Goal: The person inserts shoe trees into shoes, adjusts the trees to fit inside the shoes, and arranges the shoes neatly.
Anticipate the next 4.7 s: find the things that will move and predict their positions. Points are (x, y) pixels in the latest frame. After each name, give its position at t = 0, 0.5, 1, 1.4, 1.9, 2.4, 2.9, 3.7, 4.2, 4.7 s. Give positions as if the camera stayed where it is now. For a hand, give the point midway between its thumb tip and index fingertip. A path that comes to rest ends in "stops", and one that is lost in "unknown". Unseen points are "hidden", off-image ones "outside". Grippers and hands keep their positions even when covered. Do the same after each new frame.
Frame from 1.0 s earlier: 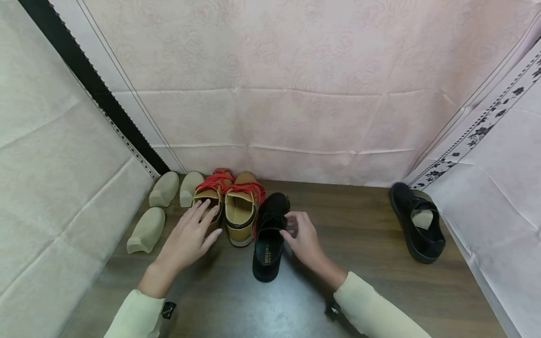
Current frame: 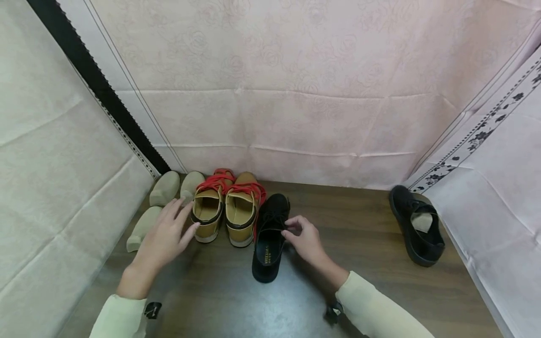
beige foam shoe tree: (144, 227) (144, 227) (154, 226) (154, 225) (152, 226) (152, 226) (151, 226) (152, 223) (155, 213) (166, 208)
left hand: (193, 214) (166, 212) (148, 221) (147, 225) (144, 230) (143, 232) (141, 232) (139, 231) (142, 222) (150, 218)

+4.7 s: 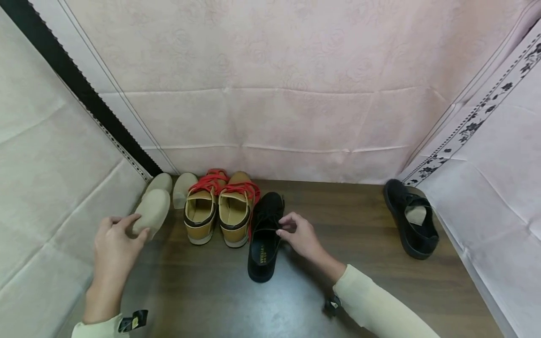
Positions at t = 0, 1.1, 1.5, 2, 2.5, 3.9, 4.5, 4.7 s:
beige foam shoe tree: (151, 213) (193, 204) (211, 211) (228, 225) (236, 233) (260, 244) (266, 244) (269, 243)
left hand: (141, 222) (181, 212) (198, 217) (215, 226) (224, 233) (252, 238) (262, 238) (267, 239)

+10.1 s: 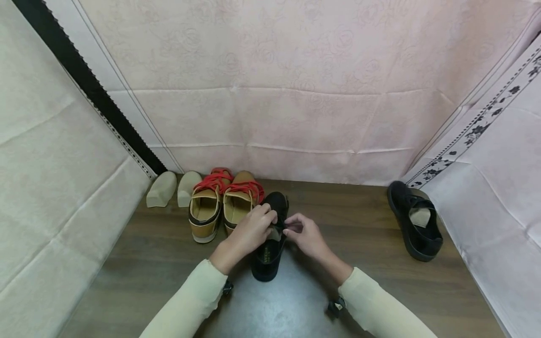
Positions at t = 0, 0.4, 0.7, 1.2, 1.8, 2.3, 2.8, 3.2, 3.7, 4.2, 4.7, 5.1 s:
beige foam shoe tree: (274, 234) (272, 233) (270, 232) (270, 232) (270, 232) (270, 232) (274, 233) (283, 232) (293, 231) (305, 229) (317, 226) (325, 225)
black lace-up shoe: (271, 236) (270, 236) (269, 235) (269, 235) (270, 235) (270, 235) (273, 235) (282, 235) (292, 234) (304, 233) (316, 230) (324, 229)
left hand: (272, 226) (272, 226) (269, 223) (259, 217) (254, 222) (254, 224) (255, 224) (259, 225) (268, 229) (275, 231) (284, 229) (290, 228)
right hand: (282, 227) (283, 228) (282, 236) (263, 263) (261, 267) (263, 267) (270, 265) (280, 264) (292, 262) (305, 260) (316, 256) (324, 254)

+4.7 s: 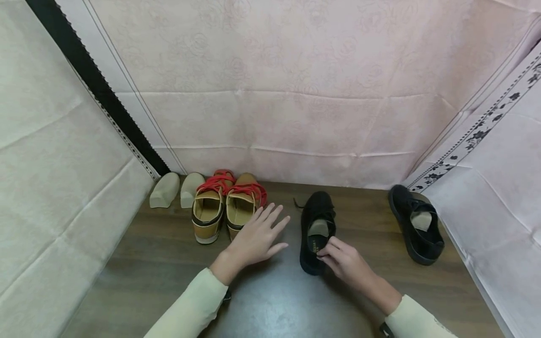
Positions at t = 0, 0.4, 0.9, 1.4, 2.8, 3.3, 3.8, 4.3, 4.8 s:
beige foam shoe tree: (319, 228) (327, 227) (340, 226) (351, 224) (375, 220) (383, 218) (389, 218) (394, 218) (396, 219)
black lace-up shoe: (318, 232) (326, 231) (339, 229) (349, 228) (372, 225) (380, 223) (385, 222) (388, 222) (389, 223)
left hand: (286, 231) (292, 229) (300, 228) (307, 230) (309, 232) unknown
right hand: (318, 257) (326, 255) (339, 253) (348, 250) (379, 247) (388, 244) (397, 243) (406, 244) (406, 242)

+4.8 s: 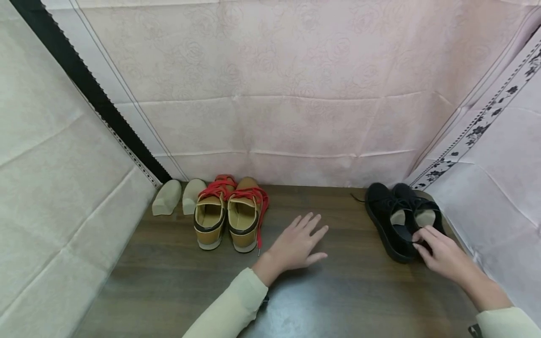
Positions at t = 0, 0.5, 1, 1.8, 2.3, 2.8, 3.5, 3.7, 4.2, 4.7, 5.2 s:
tan shoe with red laces: (245, 214) (245, 214) (245, 214) (245, 214) (245, 214) (245, 214) (245, 214) (245, 214) (246, 214) (253, 215) (260, 216)
left hand: (325, 241) (314, 235) (295, 232) (265, 228) (256, 230) (251, 233) (246, 236) (246, 234) (244, 233) (249, 236) (258, 237)
right hand: (410, 241) (406, 244) (392, 240) (365, 232) (343, 233) (331, 235) (319, 237) (317, 237) (314, 234) (310, 231) (311, 228)

